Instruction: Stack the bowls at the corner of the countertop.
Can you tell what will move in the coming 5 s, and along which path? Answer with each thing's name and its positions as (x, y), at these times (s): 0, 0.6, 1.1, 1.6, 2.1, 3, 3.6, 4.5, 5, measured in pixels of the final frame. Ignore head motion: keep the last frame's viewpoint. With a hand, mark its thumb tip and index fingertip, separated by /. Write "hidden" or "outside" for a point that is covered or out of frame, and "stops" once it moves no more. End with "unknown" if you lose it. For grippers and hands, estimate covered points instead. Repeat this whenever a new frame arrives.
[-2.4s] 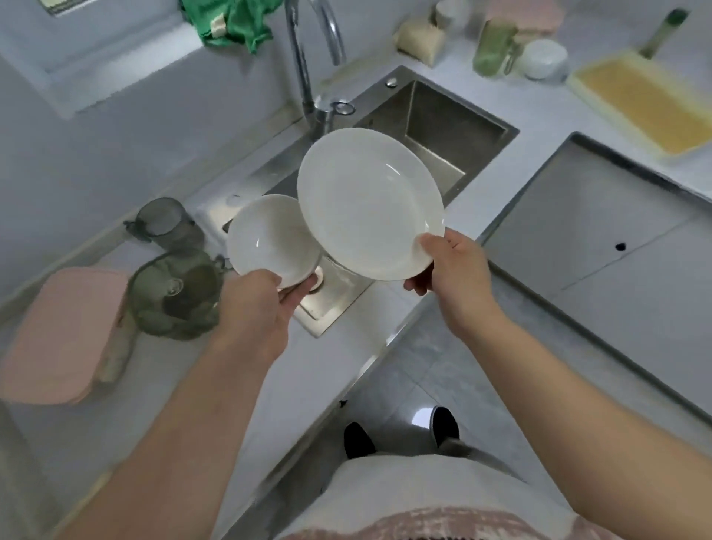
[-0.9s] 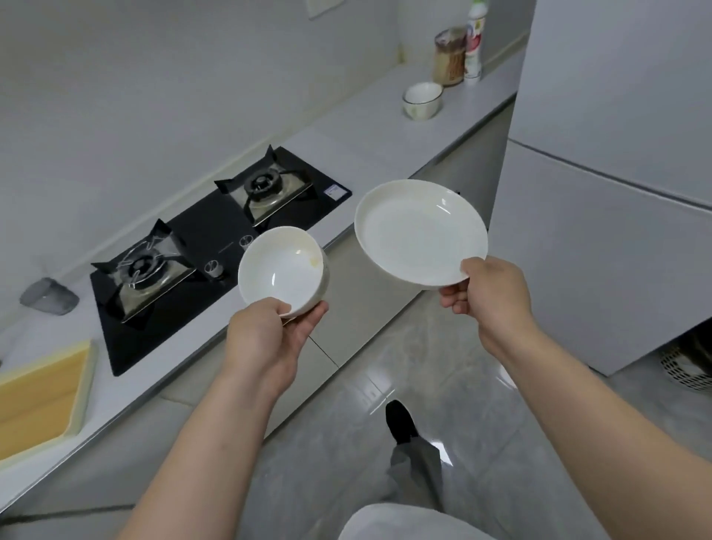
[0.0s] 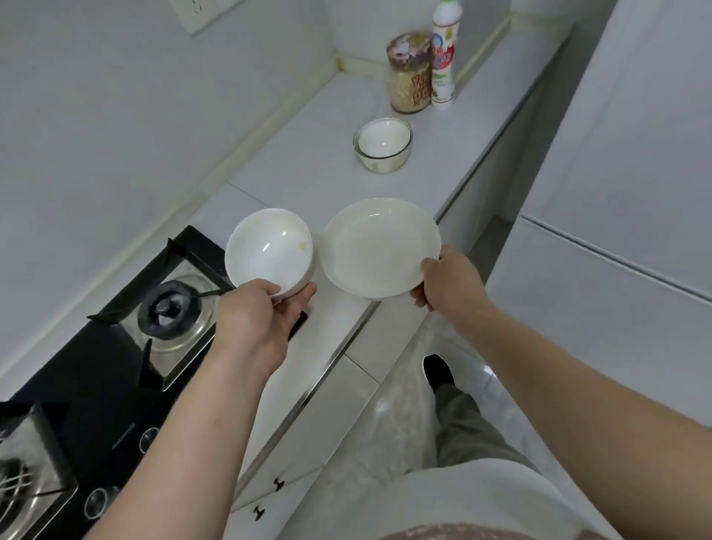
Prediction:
white plate: (380, 247) (361, 211) (353, 209) (353, 212) stops
white bowl with yellow spot: (270, 253) (299, 161) (299, 151) (301, 131) (355, 105) (383, 126) (382, 126) (335, 156) (338, 168)
dark-rimmed bowl: (383, 145) (383, 145) (383, 145) (383, 145) (383, 145) (383, 145) (385, 151) (343, 182) (347, 192)
left hand: (279, 292)/(274, 275) (307, 197)/(308, 190) (306, 183)/(306, 178) (301, 166)/(303, 155) (334, 125)/(335, 116) (356, 127)/(360, 123) (359, 116)/(352, 136) (302, 164)/(318, 168) (305, 176)/(323, 176)
right hand: (433, 264)/(420, 260) (397, 198)/(395, 195) (385, 194)/(384, 192) (386, 198)/(391, 191) (411, 137)/(412, 148) (410, 115)/(402, 112) (407, 115)/(396, 124) (358, 141)/(351, 159) (360, 154)/(352, 168)

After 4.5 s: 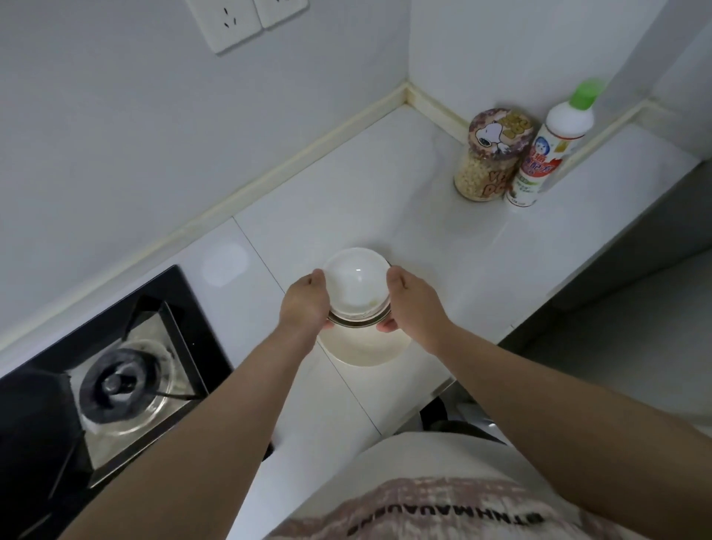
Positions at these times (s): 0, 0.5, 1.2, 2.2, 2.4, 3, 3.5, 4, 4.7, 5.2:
white plate: (364, 325) (364, 325) (395, 296) (410, 274) stops
white bowl with yellow spot: (357, 283) (358, 297) (393, 263) (424, 239) stops
dark-rimmed bowl: (359, 311) (360, 324) (394, 290) (413, 260) stops
left hand: (315, 271)/(334, 282) (314, 288)/(337, 295) (351, 259)/(368, 273) (336, 279)/(331, 256) (319, 324)/(313, 291) outside unknown
right hand: (394, 269)/(379, 282) (391, 282)/(377, 289) (438, 258)/(423, 264) (412, 272)/(433, 245) (408, 296)/(424, 265) outside unknown

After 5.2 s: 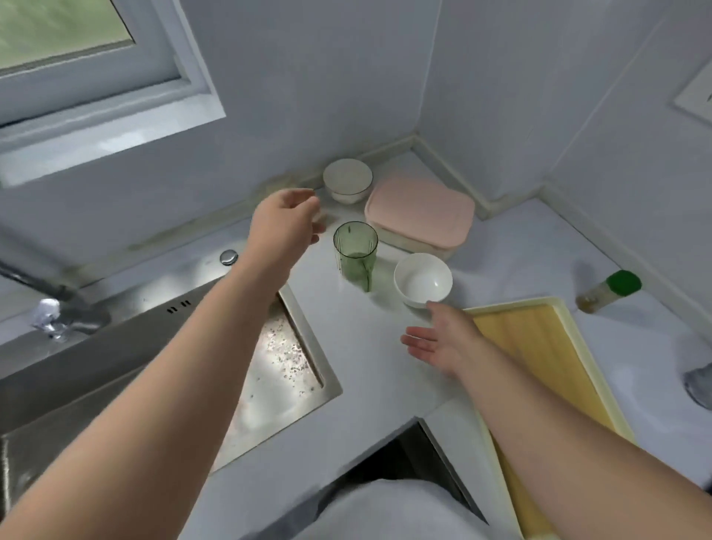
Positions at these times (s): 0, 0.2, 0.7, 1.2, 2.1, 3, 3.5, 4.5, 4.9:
white bowl: (423, 279) (423, 279) (434, 263) (450, 251) (710, 418) hidden hidden hidden hidden
red-rimmed bowl: (347, 180) (347, 180) (347, 178) (342, 174) (543, 214) hidden hidden hidden hidden
left hand: (315, 203)/(317, 196) (313, 171)/(317, 173) (338, 178)/(334, 183) (330, 180)/(327, 176) (515, 242)/(531, 226) unknown
right hand: (419, 304)/(420, 313) (419, 290)/(412, 301) (435, 290)/(424, 285) (457, 277)/(447, 271) outside/(673, 455) unknown

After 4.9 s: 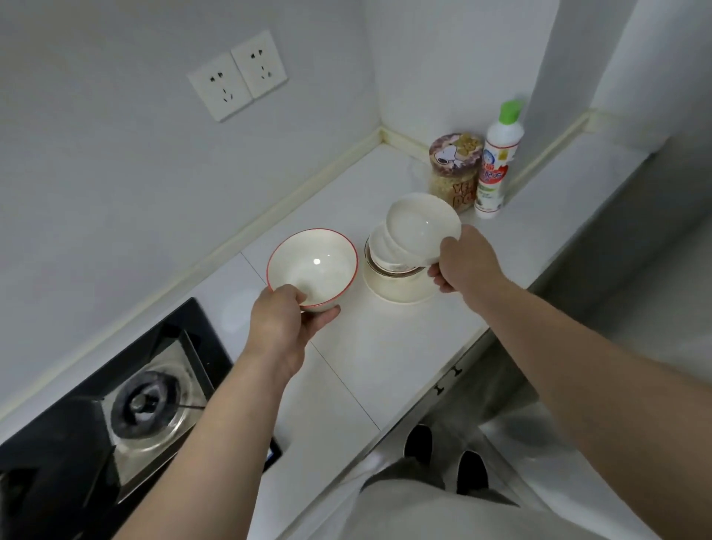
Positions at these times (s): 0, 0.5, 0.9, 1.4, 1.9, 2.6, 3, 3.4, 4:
white plate: (402, 273) (402, 273) (402, 273) (402, 273) (402, 273) (402, 273) (402, 273) (404, 271) (387, 241)
white bowl with yellow spot: (394, 252) (394, 252) (394, 252) (394, 252) (394, 252) (394, 252) (394, 252) (396, 259) (381, 226)
dark-rimmed bowl: (396, 274) (396, 274) (396, 274) (396, 274) (396, 274) (396, 274) (396, 274) (399, 273) (384, 241)
white bowl: (423, 228) (396, 226) (392, 229) (395, 231) (394, 250) (394, 250) (394, 250) (394, 246) (379, 213)
red-rimmed bowl: (313, 268) (308, 250) (315, 245) (317, 245) (389, 207) (393, 218) (392, 219) (394, 220) (377, 189)
left hand: (301, 299)/(301, 281) (297, 276)/(298, 262) (304, 269)/(305, 257) (306, 266)/(308, 256) (355, 206)/(366, 204) (366, 228)/(366, 221) (370, 215)/(369, 230) (352, 219)/(370, 245) (343, 192)/(364, 218)
right hand: (453, 246)/(445, 233) (426, 240)/(424, 230) (423, 232)/(421, 231) (419, 224)/(424, 234) (438, 190)/(420, 203) (428, 216)/(416, 226) (424, 212)/(422, 209) (436, 215)/(438, 236) (409, 185)/(404, 209)

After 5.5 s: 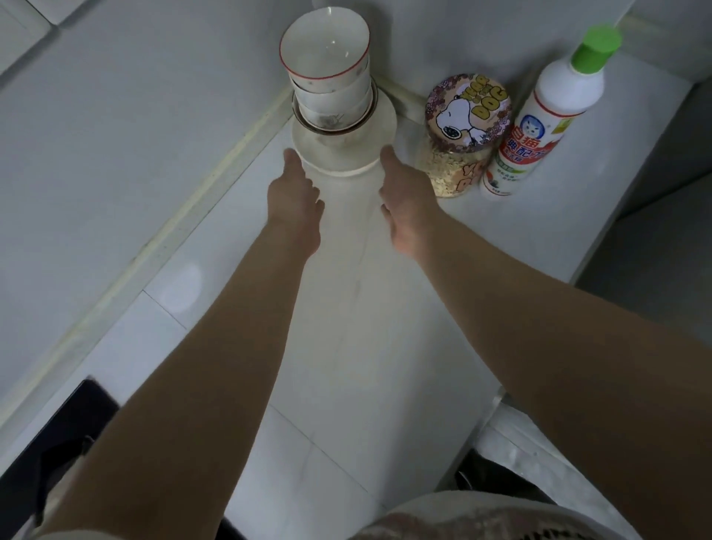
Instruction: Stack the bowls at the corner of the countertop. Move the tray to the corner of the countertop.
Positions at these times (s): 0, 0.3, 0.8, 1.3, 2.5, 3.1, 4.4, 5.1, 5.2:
left hand: (292, 149)/(310, 170) (310, 285)/(317, 278) outside unknown
right hand: (393, 155)/(385, 171) (405, 259)/(393, 248) outside unknown

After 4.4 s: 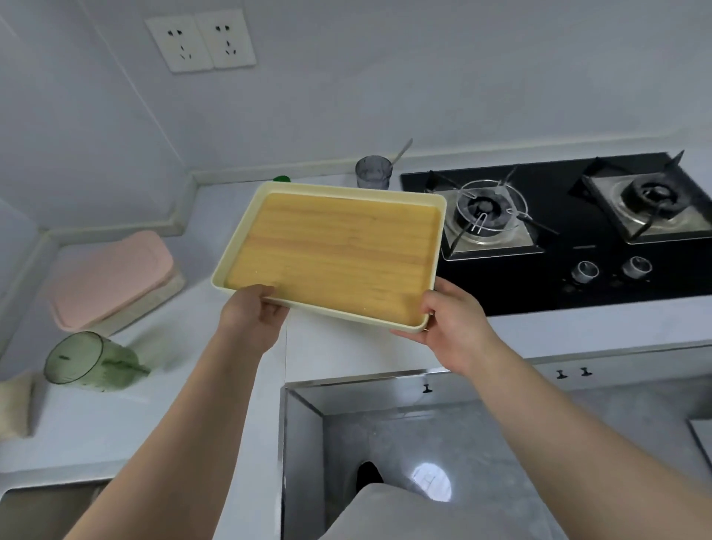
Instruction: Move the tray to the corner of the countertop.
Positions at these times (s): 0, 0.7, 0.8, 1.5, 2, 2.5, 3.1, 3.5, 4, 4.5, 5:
wood-patterned tray with cream rim: (332, 254) (608, 285) (680, 302) outside outside outside outside outside outside outside outside
left hand: (276, 295)/(275, 279) (569, 305)/(563, 280) (642, 320)/(624, 291) outside outside outside outside outside outside outside outside
right hand: (420, 315)/(405, 283) outside outside outside outside outside outside outside outside outside outside

